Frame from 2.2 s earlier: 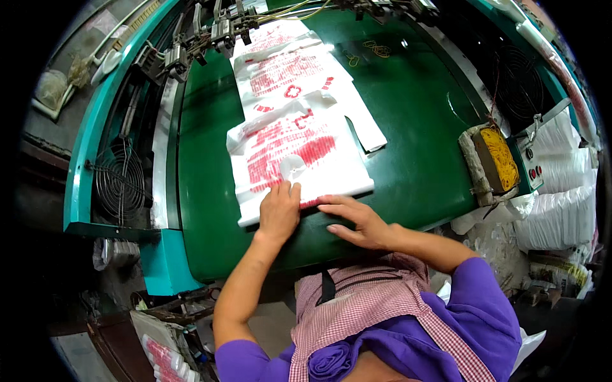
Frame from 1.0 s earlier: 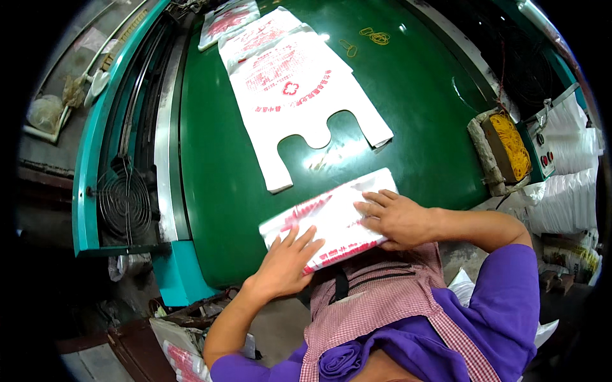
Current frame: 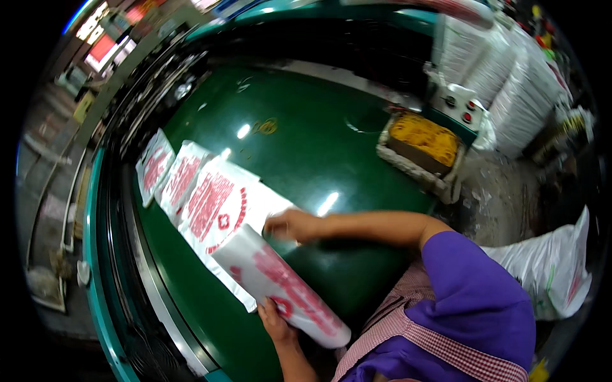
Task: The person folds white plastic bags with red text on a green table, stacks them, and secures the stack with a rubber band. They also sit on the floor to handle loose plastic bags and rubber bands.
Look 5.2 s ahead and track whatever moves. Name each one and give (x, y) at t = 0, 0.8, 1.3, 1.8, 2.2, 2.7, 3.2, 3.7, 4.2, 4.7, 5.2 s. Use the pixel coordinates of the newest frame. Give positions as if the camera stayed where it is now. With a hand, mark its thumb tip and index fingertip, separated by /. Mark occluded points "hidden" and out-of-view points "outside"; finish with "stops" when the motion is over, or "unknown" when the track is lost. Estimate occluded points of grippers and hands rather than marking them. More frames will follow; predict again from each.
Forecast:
white plastic bag bundle with red print: (282, 286) (230, 323) (198, 324) stops
white plastic bag bundle with red print: (225, 212) (225, 212) (272, 265) (281, 266) (276, 255) (285, 271) (268, 262) (264, 254) (295, 291) (310, 299) (311, 299)
left hand: (267, 301)/(266, 288) (218, 329)/(207, 325) (320, 354)/(306, 332) (290, 314)/(288, 309) (312, 319)/(300, 305) (331, 334)/(319, 317) (277, 281)/(268, 273) (283, 294)/(281, 286) (290, 324)/(287, 310) (314, 323)/(310, 307) (299, 310)/(283, 296)
right hand: (274, 225)/(267, 218) (289, 311)/(272, 310) (332, 306)/(313, 291) (381, 269)/(364, 273) (318, 279)/(312, 271) (320, 287)/(316, 278) (313, 292)/(288, 277) (333, 270)/(324, 268) (348, 262)/(327, 275) (346, 288)/(329, 272) (315, 265)/(315, 256)

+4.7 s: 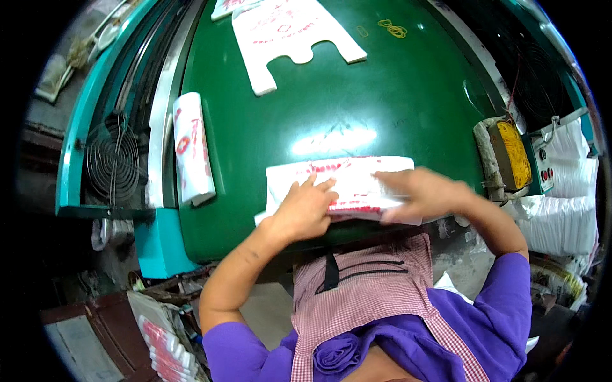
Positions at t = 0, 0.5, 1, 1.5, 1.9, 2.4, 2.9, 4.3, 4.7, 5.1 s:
white plastic bag bundle with red print: (342, 189) (346, 183) (358, 195) (360, 142) (324, 188) (199, 130) (204, 123) (211, 122) stops
white plastic bag bundle with red print: (285, 31) (285, 31) (285, 31) (285, 31) (285, 31) (285, 31) (294, 50) (331, 121) (336, 125) (329, 115)
yellow rubber band: (361, 32) (361, 32) (359, 40) (385, 128) (363, 183) hidden hidden hidden hidden hidden
left hand: (323, 216)/(331, 198) (318, 193)/(314, 167) (332, 225)/(328, 204) (317, 148)/(327, 135) (292, 181)/(283, 166) (229, 179)/(222, 160) (229, 167)/(222, 154) (325, 165)/(325, 154) (324, 195)/(336, 181) (311, 163)/(312, 136)
right hand: (390, 204)/(381, 177) (369, 162)/(371, 156) (366, 46)/(370, 44) (381, 130)/(376, 116) (376, 225)/(350, 199) (244, 140)/(230, 122) (311, 82)/(322, 76) (354, 161)/(348, 149) (345, 167)/(342, 146) (334, 184)/(333, 147)

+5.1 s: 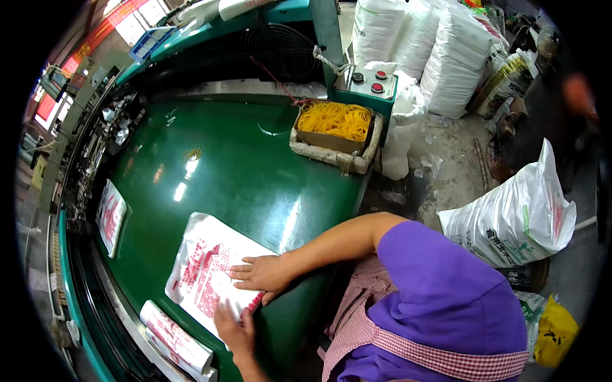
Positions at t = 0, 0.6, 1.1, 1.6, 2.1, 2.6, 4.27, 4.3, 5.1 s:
white plastic bag bundle with red print: (167, 346) (167, 346) (167, 346) (167, 346) (167, 346) (167, 346) (174, 354) (173, 353) (170, 367)
white plastic bag bundle with red print: (179, 336) (179, 336) (179, 336) (179, 336) (179, 336) (179, 336) (176, 344) (176, 343) (169, 359)
white plastic bag bundle with red print: (215, 272) (257, 301) (249, 307) (263, 313) (253, 297) (262, 306) (173, 315) (173, 316) (175, 331)
yellow rubber band: hidden hidden hidden hidden (199, 153) (220, 161) hidden hidden hidden
yellow rubber band: hidden hidden hidden hidden (198, 157) (215, 170) (210, 179) stops
left hand: (240, 307)/(221, 296) (270, 346)/(265, 332) (246, 331)/(245, 317) (256, 341)/(246, 333) (261, 308)/(245, 297) (264, 314)/(251, 308) (214, 355)/(193, 359) (212, 355)/(192, 358) (208, 344)/(192, 343)
right hand: (267, 302)/(239, 285) (267, 276)/(243, 272) (286, 271)/(270, 288) (276, 290)/(273, 277) (205, 164)/(205, 153) (218, 156)/(217, 151) (185, 339)/(167, 306) (186, 338)/(167, 305) (219, 255)/(205, 243)

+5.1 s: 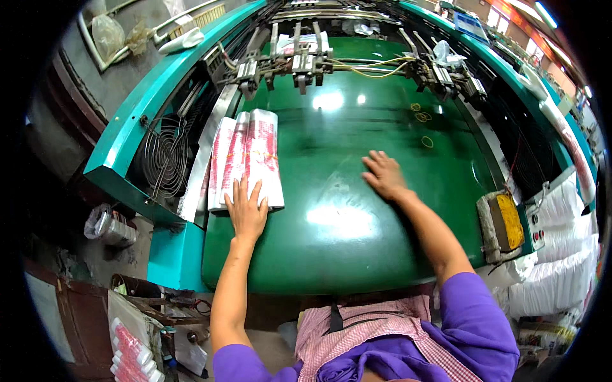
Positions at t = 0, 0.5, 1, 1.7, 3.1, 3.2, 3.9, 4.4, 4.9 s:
white plastic bag bundle with red print: (213, 164) (214, 155) (209, 153) (217, 146) hidden hidden hidden hidden hidden
white plastic bag bundle with red print: (223, 160) (222, 156) (221, 148) stops
white plastic bag bundle with red print: (260, 158) (258, 158) (259, 152) (264, 132) (262, 145) stops
white plastic bag bundle with red print: (302, 44) (302, 44) (302, 44) (302, 44) (335, 139) (337, 137) (363, 200) (373, 178) (368, 170)
white plastic offcut: hidden hidden hidden hidden (322, 82) (328, 81) (299, 208) (306, 218) (276, 175)
left hand: (267, 199)/(259, 181) (243, 194)/(218, 184) (226, 172)/(204, 184) (271, 167)/(273, 157) (274, 178)/(274, 166) (287, 195)/(282, 177) (337, 235)/(331, 215) (350, 201)/(345, 189) (334, 187)/(325, 171)
right hand: (366, 176)/(367, 159) (428, 193)/(433, 177) (365, 192)/(372, 163) (306, 95)/(305, 88) (351, 174)/(347, 165) (347, 173)/(344, 170) (409, 151)/(397, 131) (308, 204)/(301, 179) (298, 162)/(295, 157)

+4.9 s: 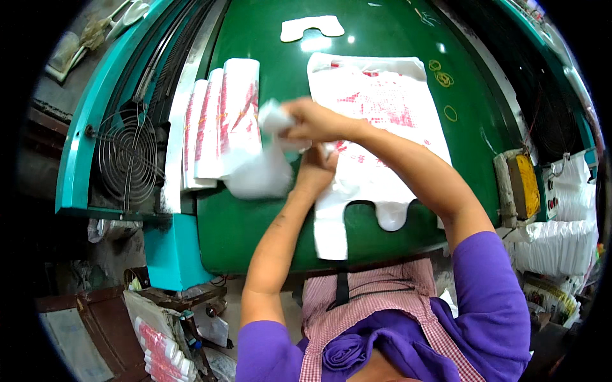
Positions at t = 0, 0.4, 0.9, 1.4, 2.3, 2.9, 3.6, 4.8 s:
white plastic bag bundle with red print: (378, 134) (350, 104) (379, 130) (372, 133) (414, 139) (434, 168) (387, 124) (407, 159)
white plastic offcut: (263, 158) (315, 20) (363, 12) (578, 241) hidden hidden hidden hidden
white plastic offcut: (312, 26) (312, 26) (330, 15) (567, 220) hidden hidden hidden hidden
left hand: (338, 157)/(324, 136) (336, 163)/(319, 143) (314, 158)/(299, 142) (293, 146)/(281, 131) (340, 221)/(346, 186) (351, 217)/(363, 207) (359, 155)/(360, 150) (304, 198)/(289, 171)
right hand: (288, 138)/(283, 130) (321, 24)/(326, 20) (362, 34)/(361, 26) (573, 256)/(579, 246) (509, 232)/(511, 229) (469, 272)/(472, 265) (414, 156)/(424, 126) (432, 170)/(442, 138)

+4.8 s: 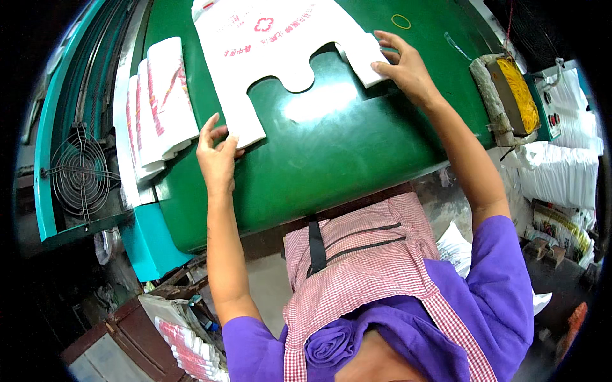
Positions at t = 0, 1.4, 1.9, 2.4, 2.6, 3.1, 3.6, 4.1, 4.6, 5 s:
white plastic bag bundle with red print: (270, 33) (283, 87) (282, 87) (306, 114) (307, 115) (302, 112) (299, 107) (299, 96) (307, 145) (322, 150)
left hand: (237, 133)/(217, 113) (339, 132)/(329, 108) (346, 154)/(336, 119) (265, 233)/(274, 206) (270, 216)/(282, 201) (305, 186)/(313, 163) (303, 132)/(292, 125) (286, 155)/(300, 135) (268, 180)/(276, 164) (291, 186)/(301, 160)
right hand: (371, 64)/(374, 31) (391, 136)/(376, 114) (375, 127)/(362, 112) (415, 176)/(399, 167) (419, 178)/(408, 171) (340, 161)/(344, 147) (334, 157)/(321, 115) (381, 143)/(357, 137) (365, 155)/(345, 152) (356, 154)/(350, 143)

